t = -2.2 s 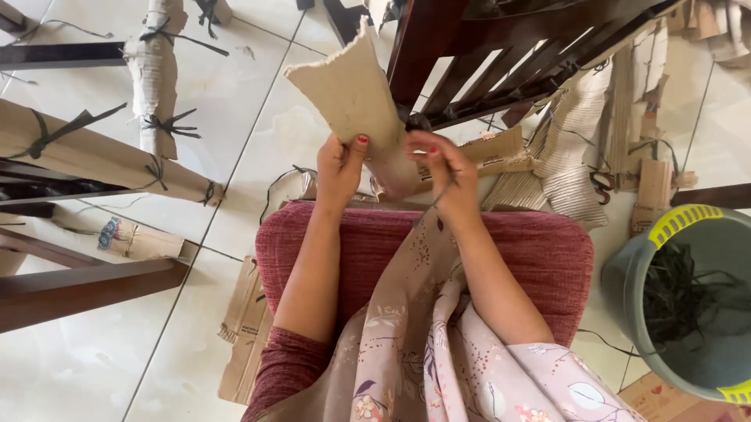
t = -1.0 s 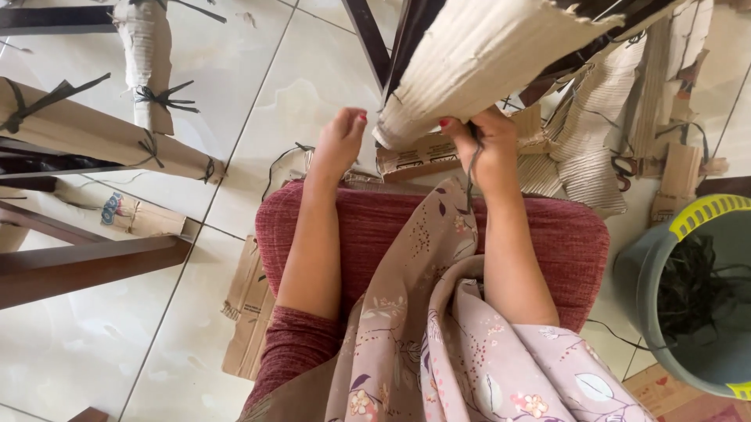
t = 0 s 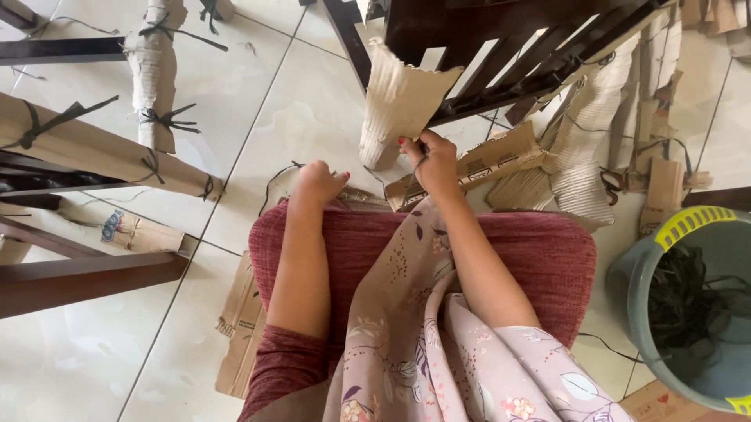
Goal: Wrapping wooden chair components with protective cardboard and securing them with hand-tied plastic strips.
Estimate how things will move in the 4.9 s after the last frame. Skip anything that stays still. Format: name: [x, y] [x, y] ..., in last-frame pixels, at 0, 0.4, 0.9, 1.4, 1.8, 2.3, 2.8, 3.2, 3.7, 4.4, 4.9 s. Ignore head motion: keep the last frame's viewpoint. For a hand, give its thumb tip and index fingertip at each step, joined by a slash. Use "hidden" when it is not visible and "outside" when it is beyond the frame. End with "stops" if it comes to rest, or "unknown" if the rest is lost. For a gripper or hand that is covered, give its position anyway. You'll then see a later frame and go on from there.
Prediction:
torn corrugated cardboard sleeve: [397, 103] [389, 90] [391, 88] [386, 89] [382, 77] [382, 79] [380, 82] [383, 86] [383, 85] [385, 84] [393, 97]
long black plastic tie strip: [419, 164] [416, 141] [452, 130] [462, 137] [439, 149] [492, 172] [500, 145] [467, 124] [457, 90] [452, 86] [458, 108]
left hand: [350, 178]/[327, 180] [396, 137]/[351, 83] [397, 115]/[361, 76] [401, 123]/[365, 96] [423, 144]/[419, 139] [382, 122]/[392, 133] [384, 116]/[366, 107] [366, 104]/[350, 90] [360, 101]/[348, 87] [358, 97]/[345, 76] [366, 100]/[365, 80]
right hand: [397, 138]/[403, 149] [403, 152]/[412, 118] [454, 137]/[437, 149] [475, 128]/[460, 141] [474, 140]/[457, 151] [467, 160]/[463, 168] [522, 137]/[512, 172] [469, 122]/[459, 147] [467, 90]/[458, 109] [444, 81]/[443, 79] [437, 92]/[429, 119]

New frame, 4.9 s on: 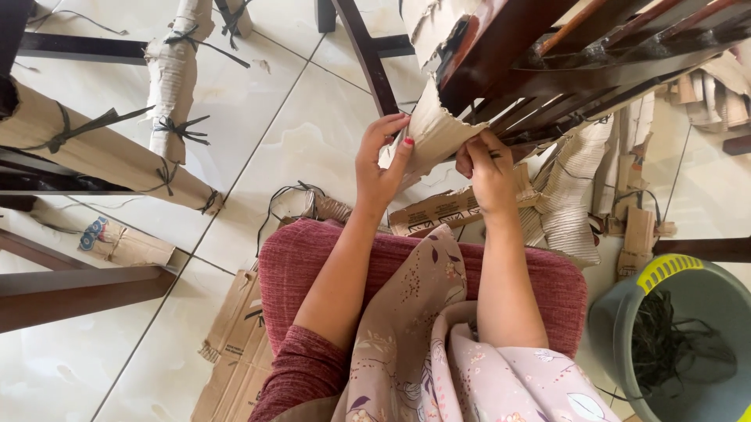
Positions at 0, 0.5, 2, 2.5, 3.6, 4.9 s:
torn corrugated cardboard sleeve: [432, 136] [431, 137] [416, 136] [429, 146] [430, 129] [434, 120]
long black plastic tie strip: [490, 152] [472, 155] [427, 127] [443, 132] [438, 128] [459, 151]
left hand: [408, 137]/[408, 118] [418, 136]/[410, 105] [446, 187]/[454, 186] [437, 121]/[444, 131] [432, 118]/[437, 114] [438, 133]/[444, 129]
right hand: [472, 136]/[463, 159] [462, 145]/[463, 151] [427, 150]/[426, 134] [452, 143]/[449, 122] [439, 130]/[458, 125] [437, 140]/[455, 140]

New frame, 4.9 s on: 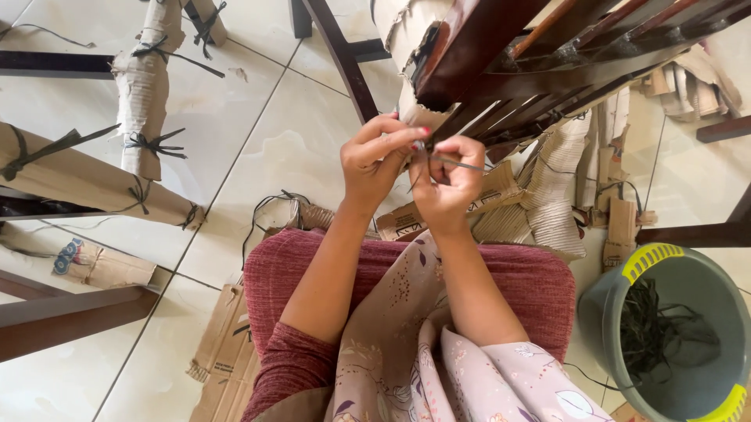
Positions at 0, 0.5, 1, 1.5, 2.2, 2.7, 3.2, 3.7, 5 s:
torn corrugated cardboard sleeve: [413, 127] [419, 128] [402, 153] [408, 145] [414, 137] [414, 137] [414, 137] [414, 137] [404, 138]
long black plastic tie strip: [440, 156] [434, 143] [381, 120] [379, 105] [324, 153] [448, 227] [444, 209] [445, 195] [451, 126]
left hand: [418, 138]/[424, 135] [423, 134]/[420, 125] [367, 102]/[381, 111] [367, 97]/[382, 105] [308, 129]/[323, 147] [455, 212]/[457, 222] [443, 200]/[449, 197] [469, 218]/[481, 216] [392, 100]/[411, 94]
right hand: [418, 145]/[436, 145] [442, 162]/[442, 160] [418, 168]/[426, 144] [423, 170]/[437, 146] [412, 181]/[437, 183] [440, 204]/[442, 213] [469, 192]/[467, 185] [438, 211]/[436, 205] [460, 133]/[455, 135]

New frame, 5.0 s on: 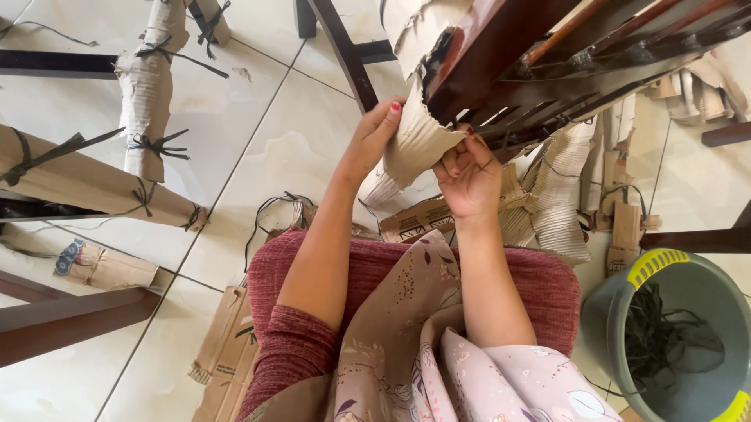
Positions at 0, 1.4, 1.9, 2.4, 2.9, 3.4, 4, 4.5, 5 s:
torn corrugated cardboard sleeve: [413, 143] [410, 138] [412, 131] [430, 124] [420, 122] [413, 132] stops
long black plastic tie strip: [460, 131] [450, 168] [447, 171] [450, 149] [418, 137] [426, 138] [412, 126] [412, 120] [410, 126]
left hand: [401, 105]/[420, 98] [399, 110]/[398, 102] [406, 149]/[400, 157] [429, 149]/[436, 147] [412, 137]/[418, 146] [408, 123]/[410, 123] [420, 142]/[413, 129] [421, 140]/[417, 128] [407, 145]/[406, 142]
right hand: [469, 138]/[464, 140] [407, 132]/[427, 154] [411, 130]/[423, 150] [416, 170]/[407, 166] [420, 147]/[414, 131] [422, 147]/[413, 146] [426, 136]/[423, 140] [424, 136]/[421, 141] [417, 136]/[420, 137]

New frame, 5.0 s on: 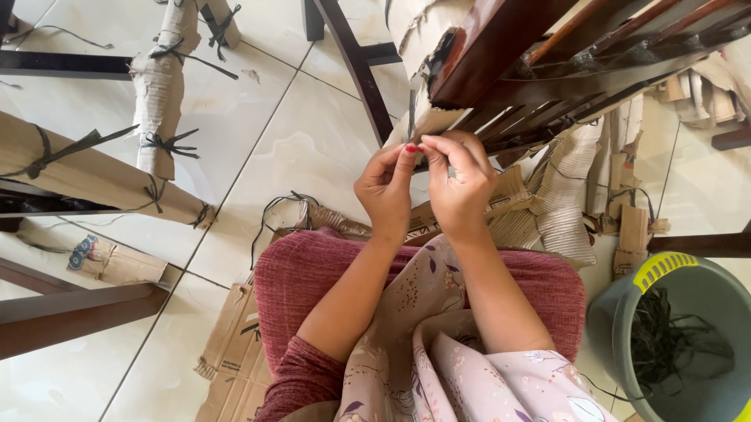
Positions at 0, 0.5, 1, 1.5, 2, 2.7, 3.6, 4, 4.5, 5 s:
left hand: [411, 147]/[409, 144] [373, 114]/[380, 115] [380, 77]/[377, 92] [416, 120]/[413, 114] [420, 126]/[414, 118] [412, 130]/[413, 135] [411, 124]/[409, 135] [412, 127]/[408, 136] [406, 127]/[399, 94] [403, 127]/[386, 123]
right hand: [420, 139]/[423, 140] [423, 143]/[429, 149] [430, 146]/[423, 146] [412, 147]/[422, 152] [401, 162]/[410, 170] [405, 127]/[421, 114] [436, 140]/[441, 144] [405, 141]/[418, 139] [415, 133]/[410, 131] [417, 129]/[413, 131]

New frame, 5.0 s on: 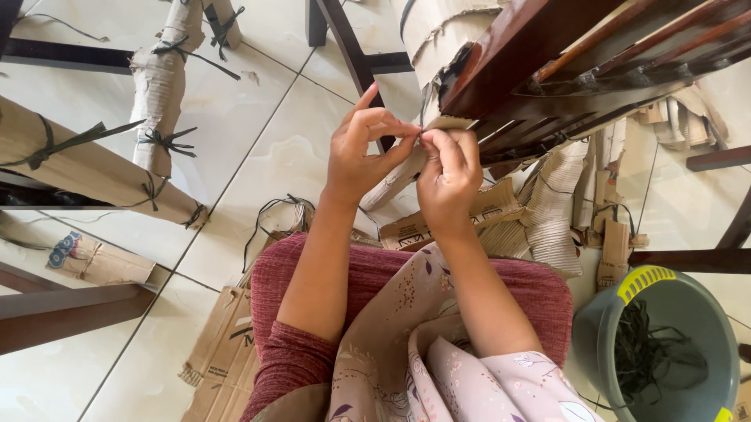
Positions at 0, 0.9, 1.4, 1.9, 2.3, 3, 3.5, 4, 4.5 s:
short thin plastic strip: hidden hidden hidden [340, 210] [372, 223] [368, 197] hidden hidden hidden
black plastic tie strip: hidden [295, 204] [295, 204] [295, 204] [295, 204] [295, 204] [295, 204] [339, 197] [393, 207]
left hand: [414, 132]/[400, 126] [400, 121]/[390, 119] [378, 262]/[362, 258] [379, 267]/[373, 262] [384, 268]/[381, 265] [397, 282]/[394, 280] [398, 282]/[395, 282] [405, 278]/[396, 281] [378, 186]/[400, 195]
right hand: [427, 135]/[423, 136] [436, 143]/[443, 155] [383, 227]/[382, 222] [336, 211]/[335, 209] [384, 226]/[384, 226] [376, 202]/[374, 209] [312, 219]/[297, 205] [339, 197]/[333, 195] [416, 231]/[414, 219]

